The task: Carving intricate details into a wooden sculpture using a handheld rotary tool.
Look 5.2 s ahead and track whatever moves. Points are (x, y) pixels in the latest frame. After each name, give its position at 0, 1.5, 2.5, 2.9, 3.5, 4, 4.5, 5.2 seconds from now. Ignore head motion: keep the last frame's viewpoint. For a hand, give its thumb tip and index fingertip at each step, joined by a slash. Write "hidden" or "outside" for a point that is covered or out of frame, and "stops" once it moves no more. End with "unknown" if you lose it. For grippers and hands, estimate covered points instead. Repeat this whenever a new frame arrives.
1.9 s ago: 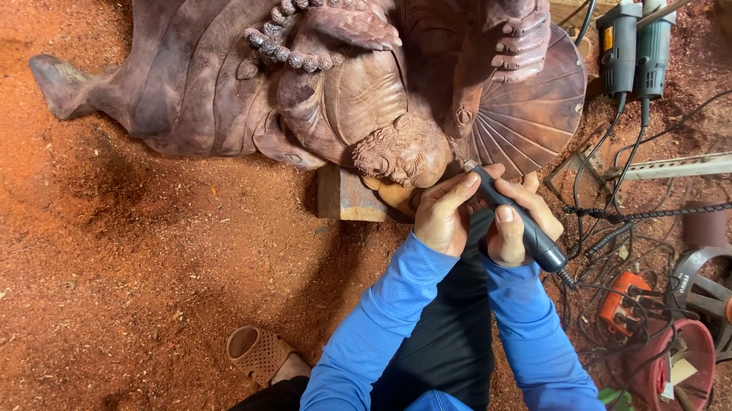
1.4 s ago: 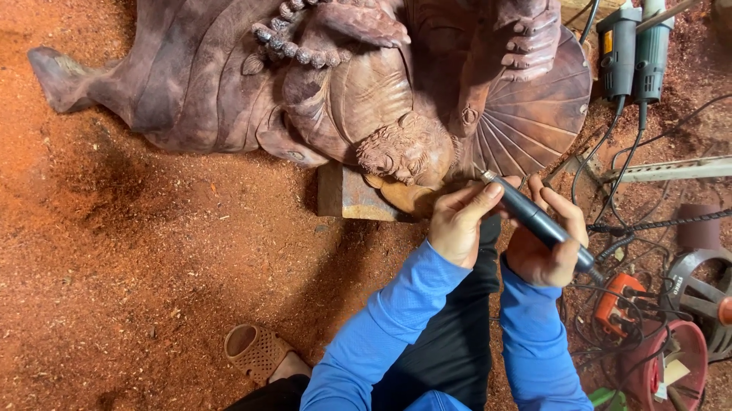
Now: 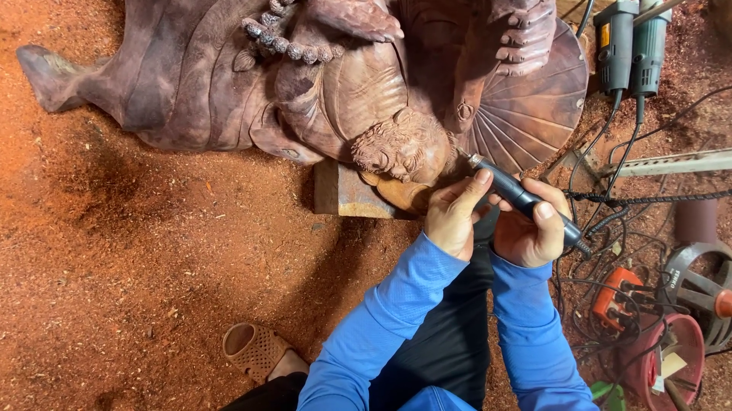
left hand: (490, 170)/(495, 183) (467, 158)/(489, 149) (470, 158)/(491, 149) (470, 157)/(492, 151) (478, 160)/(499, 153) (476, 158)/(498, 151) (479, 158)/(497, 153) (482, 158)/(495, 152)
right hand: (542, 210)/(532, 181) (511, 215)/(509, 187) (519, 214)/(515, 186) (522, 213)/(514, 188) (533, 214)/(528, 186) (532, 213)/(526, 185) (534, 212)/(529, 186) (542, 215)/(535, 188)

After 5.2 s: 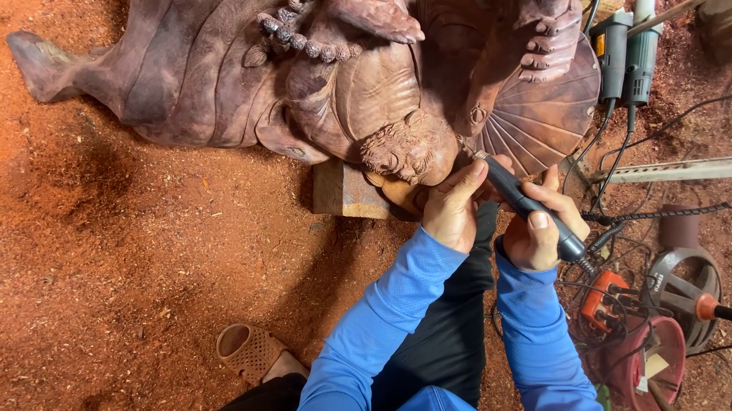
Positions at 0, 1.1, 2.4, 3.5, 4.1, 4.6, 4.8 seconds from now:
black handheld rotary carving tool: (530, 205) (538, 225) (505, 191) (520, 200) (527, 172) (529, 177) (531, 178)
left hand: (486, 161)/(498, 155) (487, 179)/(507, 171) (461, 156)/(479, 144) (473, 164)/(487, 154) (469, 153)/(488, 160) (469, 161)/(485, 162) (470, 160)/(487, 154)
right hand: (540, 218)/(532, 192) (545, 241)/(534, 208) (507, 200)/(501, 170) (525, 203)/(511, 173) (542, 171)/(523, 150) (542, 177)/(521, 154) (543, 180)/(522, 156)

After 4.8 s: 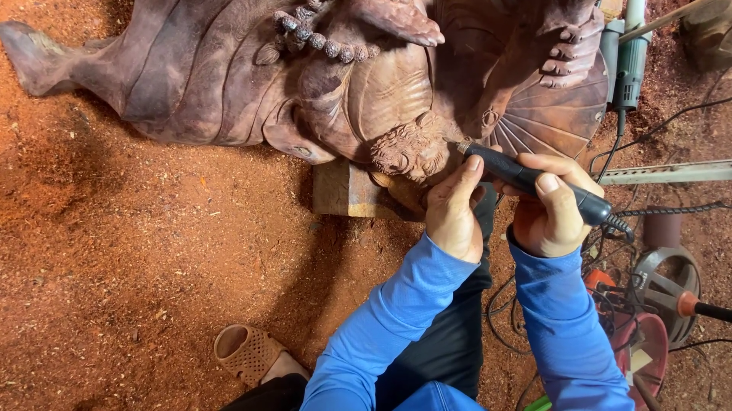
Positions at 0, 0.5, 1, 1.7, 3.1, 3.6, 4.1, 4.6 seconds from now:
right hand: (548, 185)/(527, 160) (548, 191)/(528, 166) (546, 187)/(528, 161) (544, 171)/(523, 150) stops

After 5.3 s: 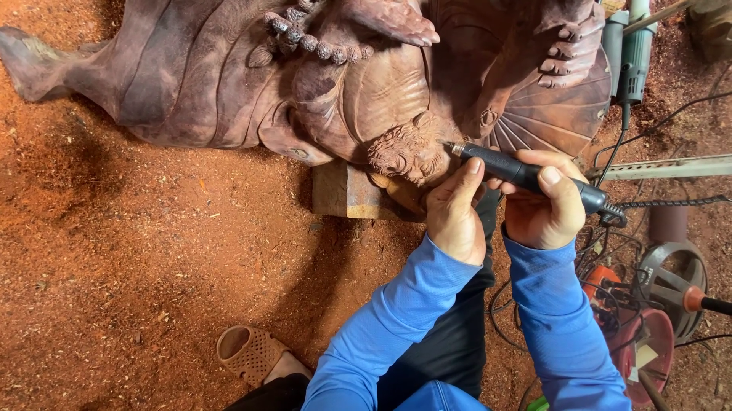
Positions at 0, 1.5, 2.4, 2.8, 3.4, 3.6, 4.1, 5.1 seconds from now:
black handheld rotary carving tool: (532, 177) (535, 189) (538, 188) (539, 189) (540, 188) (539, 199) (486, 178) (455, 151)
left hand: (478, 161)/(491, 166) (482, 168)/(489, 154) (485, 166)/(492, 154) (487, 167)/(493, 153) (484, 170)/(494, 168) (486, 174)/(504, 163) (437, 154)/(453, 133) (418, 133)/(442, 116)
right hand: (547, 175)/(525, 154) (545, 191)/(526, 166) (545, 189)/(528, 165) (545, 189)/(527, 166) (549, 187)/(530, 164) (551, 206)/(536, 175) (504, 199)/(494, 153) (461, 171)/(467, 139)

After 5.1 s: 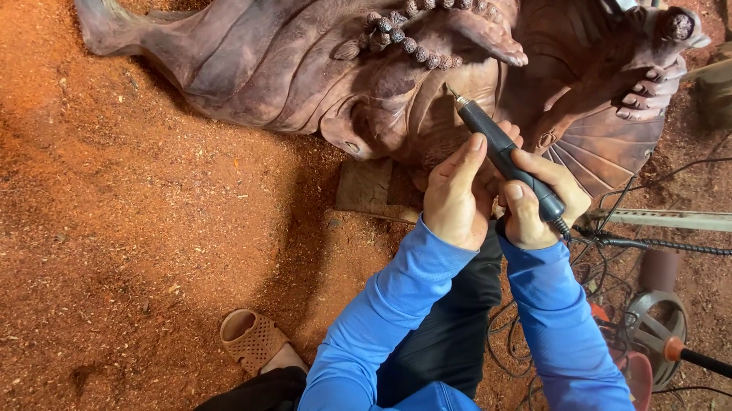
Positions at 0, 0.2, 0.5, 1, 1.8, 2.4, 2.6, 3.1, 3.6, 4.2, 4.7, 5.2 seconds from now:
black handheld rotary carving tool: (510, 161) (507, 159) (506, 161) (504, 166) (500, 166) (500, 160) (499, 162) (502, 162) (506, 157) (523, 144) (531, 124) (524, 123)
left hand: (480, 138)/(501, 126) (476, 135)/(498, 124) (472, 136)/(496, 124) (467, 140)/(494, 127) (464, 141)/(493, 128) (469, 135)/(493, 122) (466, 136)/(491, 123) (469, 138)/(493, 126) (476, 131)/(497, 121) (513, 118)/(503, 113) (529, 86)/(504, 85) (517, 89)/(493, 90)
right hand: (513, 180)/(524, 151) (508, 178)/(519, 150) (504, 180)/(516, 153) (501, 185)/(509, 161) (499, 186)/(507, 161) (497, 180)/(507, 153) (495, 185)/(505, 158) (504, 180)/(511, 153) (516, 175)/(522, 144) (540, 182)/(549, 139) (546, 152)/(552, 115) (539, 152)/(544, 115)

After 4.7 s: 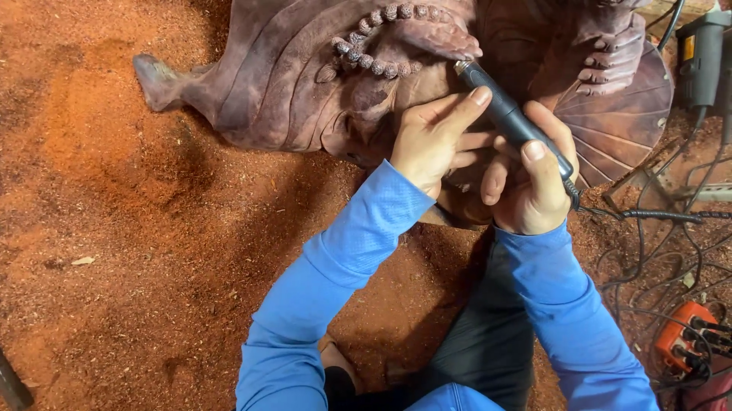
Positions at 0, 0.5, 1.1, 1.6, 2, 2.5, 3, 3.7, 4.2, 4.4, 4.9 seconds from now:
black handheld rotary carving tool: (515, 123) (509, 123) (502, 131) (506, 126) (506, 133) (513, 127) (512, 132) (515, 132) (522, 206) (548, 234) (581, 265)
left hand: (493, 90)/(485, 91) (484, 95)/(477, 97) (472, 103)/(470, 105) (476, 99)/(477, 103) (476, 106)/(473, 111) (487, 99)/(482, 100) (487, 103)/(483, 109) (497, 102)/(492, 107) (499, 173)/(508, 152) (522, 198)/(541, 179) (562, 226)/(574, 228)
right hand: (537, 147)/(539, 110) (532, 148)/(533, 111) (524, 153)/(522, 115) (526, 151)/(526, 115) (531, 154)/(524, 121) (532, 153)/(533, 116) (535, 156)/(531, 120) (535, 161)/(538, 123) (537, 242)/(533, 197) (540, 271)/(549, 226) (565, 302)/(582, 253)

